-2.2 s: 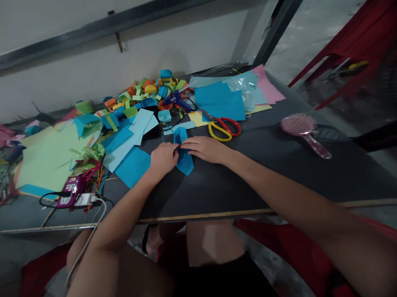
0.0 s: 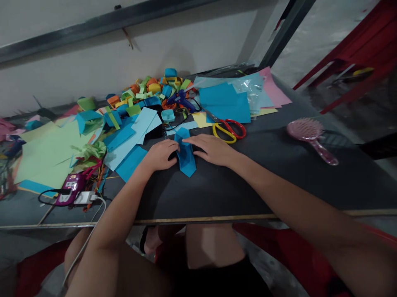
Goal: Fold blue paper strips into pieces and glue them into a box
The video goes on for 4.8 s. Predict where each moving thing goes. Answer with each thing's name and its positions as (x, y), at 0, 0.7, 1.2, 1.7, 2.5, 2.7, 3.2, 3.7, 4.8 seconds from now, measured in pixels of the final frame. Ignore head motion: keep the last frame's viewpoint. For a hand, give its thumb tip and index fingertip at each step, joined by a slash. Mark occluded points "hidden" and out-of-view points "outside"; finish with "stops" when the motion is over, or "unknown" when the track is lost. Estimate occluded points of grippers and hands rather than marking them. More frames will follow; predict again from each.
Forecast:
left hand: (175, 158)/(179, 154) (174, 157)/(179, 155) (174, 157)/(179, 154) (175, 157)/(180, 154) (177, 155)/(185, 146) (178, 155)/(186, 144) (178, 155)/(186, 142) (179, 155)/(185, 142) (178, 156)/(186, 147)
right hand: (195, 151)/(183, 141) (195, 151)/(190, 141) (194, 149)/(187, 146) (195, 149)/(188, 144) (194, 148)/(189, 144) (194, 148)/(188, 142) (196, 147)/(188, 146) (198, 149)/(185, 148) (200, 150)/(195, 151)

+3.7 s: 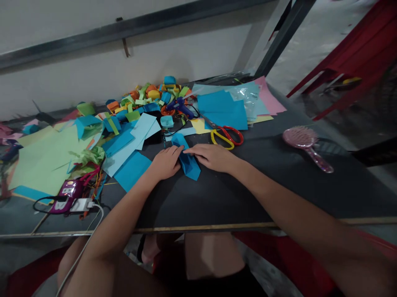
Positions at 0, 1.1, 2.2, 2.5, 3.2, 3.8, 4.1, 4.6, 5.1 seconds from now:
folded blue paper piece: (187, 158) (187, 157) (187, 148) (187, 150) (189, 151) (181, 148) (187, 146) (188, 148) (190, 146)
left hand: (178, 162)/(185, 149) (178, 162)/(186, 154) (185, 162)/(183, 164) (186, 164)/(183, 166) (186, 167)/(180, 171) (185, 163)/(182, 160) (182, 161)/(180, 161) (183, 163)/(179, 164) (188, 164)/(183, 164)
right hand: (198, 155)/(185, 155) (199, 157)/(194, 158) (193, 160)/(190, 163) (193, 162)/(190, 166) (198, 170)/(193, 167) (191, 157)/(187, 157) (191, 157)/(188, 158) (195, 161)/(192, 162) (194, 161)/(192, 163)

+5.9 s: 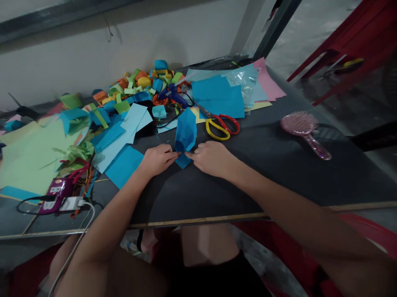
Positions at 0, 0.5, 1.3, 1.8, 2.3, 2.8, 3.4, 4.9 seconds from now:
folded blue paper piece: (185, 137) (180, 136) (178, 141) (177, 137) (180, 139) stops
left hand: (177, 157)/(177, 156) (177, 156)/(178, 144) (172, 146)/(175, 134) (170, 146)/(170, 143) (170, 149)/(167, 153) (176, 155)/(174, 154) (179, 159)/(180, 153) (181, 160)/(181, 155)
right hand: (193, 158)/(186, 154) (192, 154)/(184, 149) (187, 143)/(178, 138) (186, 144)/(183, 143) (188, 148)/(186, 149) (190, 148)/(187, 150) (193, 148)/(190, 151) (195, 156)/(190, 155)

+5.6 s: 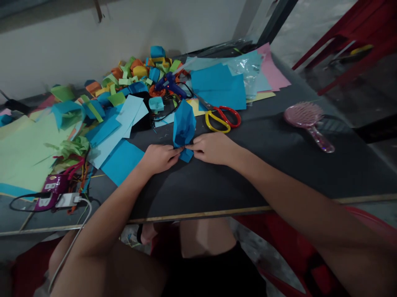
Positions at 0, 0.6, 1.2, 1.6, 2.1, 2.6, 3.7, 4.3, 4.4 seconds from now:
right hand: (195, 150)/(185, 149) (191, 136)/(184, 138) (190, 135)/(185, 138) (190, 135)/(182, 137) (188, 136)/(182, 140) (190, 135)/(179, 137) (190, 142)/(189, 146) (196, 148)/(190, 148) (197, 150)/(190, 147)

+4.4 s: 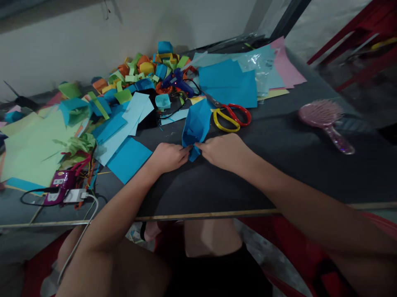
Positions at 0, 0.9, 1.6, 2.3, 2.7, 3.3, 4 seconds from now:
folded blue paper piece: (195, 128) (186, 135) (187, 139) (189, 138) (189, 137) stops
left hand: (188, 154)/(188, 149) (179, 149)/(173, 153) (186, 161)/(179, 149) (182, 160)/(181, 149) (183, 159)/(180, 149) (182, 158)/(180, 148) (181, 152)/(180, 149)
right hand: (204, 149)/(196, 145) (211, 152)/(195, 146) (209, 151)/(195, 148) (197, 159)/(195, 147) (194, 158)/(194, 147) (194, 153)/(194, 147) (205, 151)/(194, 146)

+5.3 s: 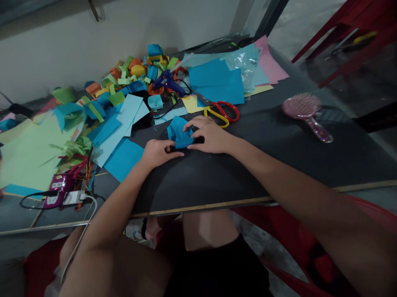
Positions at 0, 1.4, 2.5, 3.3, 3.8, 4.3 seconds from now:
left hand: (183, 151)/(169, 155) (180, 139)/(168, 154) (184, 149)/(178, 149) (183, 150)/(180, 149) stops
right hand: (187, 148)/(194, 147) (185, 152)/(182, 131) (187, 146)/(185, 144) (190, 146)/(187, 143) (187, 149)/(186, 144) (186, 150)/(189, 145)

